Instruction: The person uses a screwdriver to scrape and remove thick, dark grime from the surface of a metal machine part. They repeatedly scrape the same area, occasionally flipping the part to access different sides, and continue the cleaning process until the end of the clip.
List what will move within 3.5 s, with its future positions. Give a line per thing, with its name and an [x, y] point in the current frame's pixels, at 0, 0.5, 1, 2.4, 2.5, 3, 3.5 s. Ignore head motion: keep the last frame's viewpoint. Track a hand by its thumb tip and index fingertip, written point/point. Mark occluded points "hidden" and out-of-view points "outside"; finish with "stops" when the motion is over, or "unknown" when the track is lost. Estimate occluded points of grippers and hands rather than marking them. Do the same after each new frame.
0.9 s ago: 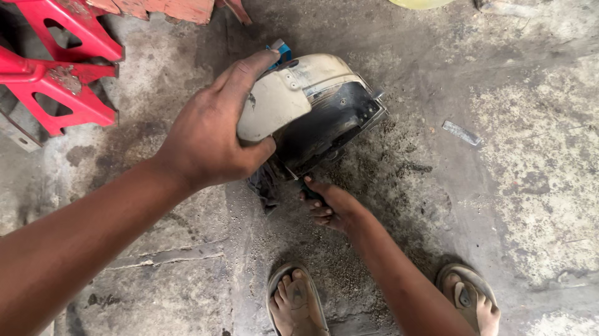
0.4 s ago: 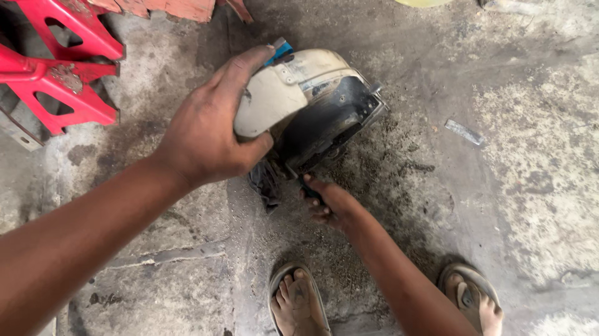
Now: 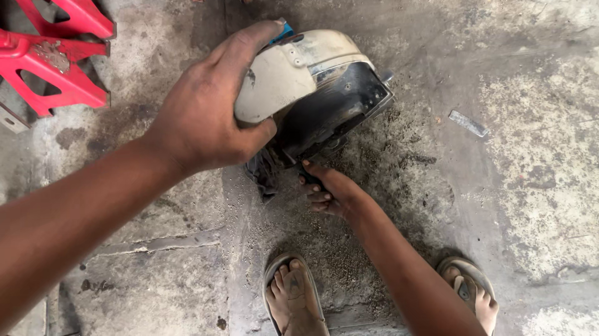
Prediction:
cream and black metal machine part: [315, 93] [309, 89] [311, 94] [316, 99] [319, 101] [310, 82] [317, 83]
black-handled screwdriver: [305, 173] [300, 168] [300, 171] [308, 180] [315, 187] [305, 184] [314, 183]
left hand: [265, 120]/[272, 20] [261, 113]/[263, 21] [264, 116]/[265, 24] [270, 127]/[277, 23] [273, 130]/[279, 27] [261, 104]/[256, 14] [277, 101]/[274, 4]
right hand: [306, 160]/[307, 181] [301, 158]/[302, 180] [300, 158]/[301, 181] [309, 173]/[310, 194] [314, 181]/[317, 198] [306, 182]/[307, 205] [310, 176]/[313, 202]

